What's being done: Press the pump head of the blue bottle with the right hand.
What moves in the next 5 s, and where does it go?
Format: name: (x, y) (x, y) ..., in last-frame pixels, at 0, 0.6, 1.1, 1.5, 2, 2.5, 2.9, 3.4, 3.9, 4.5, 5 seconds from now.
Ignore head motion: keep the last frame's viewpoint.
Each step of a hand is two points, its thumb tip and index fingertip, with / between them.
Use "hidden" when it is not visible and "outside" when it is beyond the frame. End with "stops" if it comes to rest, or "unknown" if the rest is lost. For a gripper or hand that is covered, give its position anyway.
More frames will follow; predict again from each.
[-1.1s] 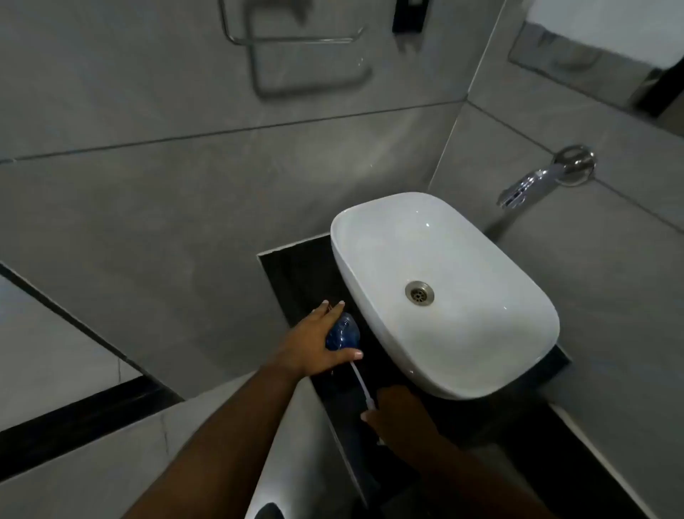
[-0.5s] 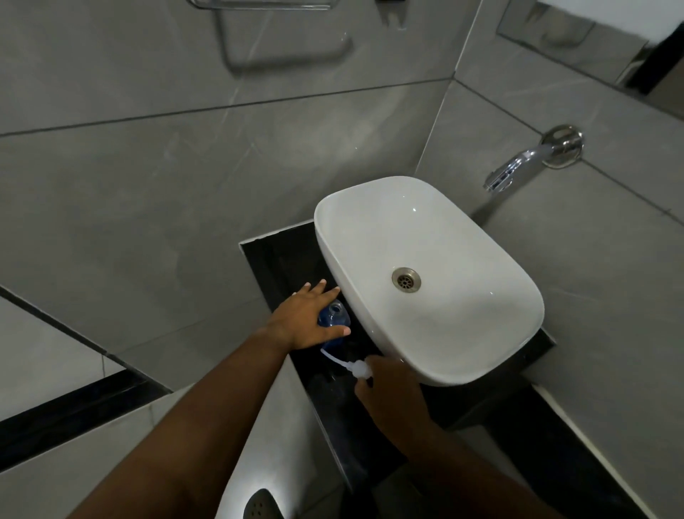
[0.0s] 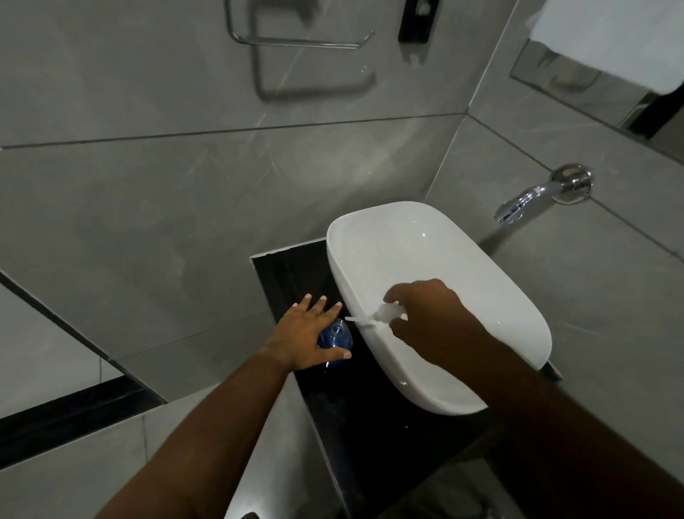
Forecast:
blue soap bottle: (336, 338) (335, 337) (332, 340) (331, 338) (330, 338) (324, 336) stops
white pump head with tube: (388, 312) (341, 325) (338, 327) (337, 325) (338, 327) (328, 323) (327, 321) (323, 317) (329, 317) stops
left hand: (349, 353)/(338, 301) (351, 353)/(337, 293) (349, 354)/(347, 294) (346, 355)/(343, 293) (346, 356)/(344, 293) (341, 347)/(336, 289) (338, 350)/(334, 291) stops
right hand: (394, 319)/(387, 297) (339, 329)/(342, 314) (334, 330)/(339, 326) (328, 333)/(338, 318) (333, 332)/(339, 315) (335, 337)/(339, 334) (332, 330)/(334, 323) (328, 321)/(325, 312) (325, 327)/(327, 321) (319, 326)/(325, 327) (319, 311)/(334, 322)

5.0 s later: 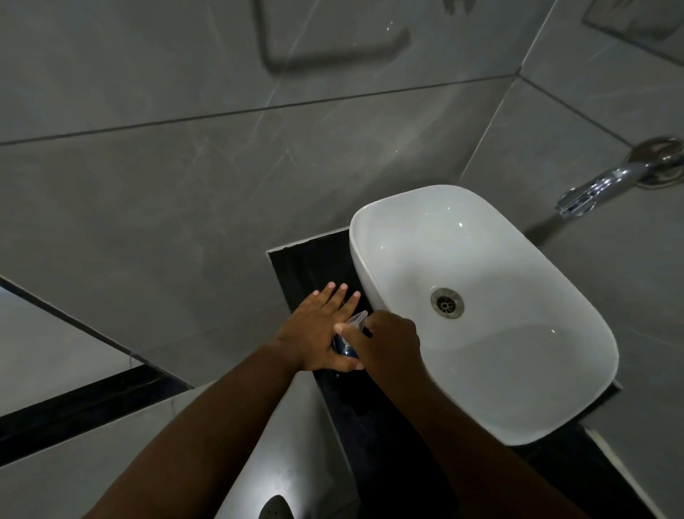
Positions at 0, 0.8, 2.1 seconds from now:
blue soap bottle: (344, 344) (346, 346) (298, 258)
white pump head with tube: (356, 322) (349, 331) (298, 234)
left hand: (362, 362)/(356, 291) (364, 364)/(354, 287) (300, 261)/(286, 217)
right hand: (342, 322)/(359, 332) (355, 335)/(356, 313) (304, 247)/(306, 247)

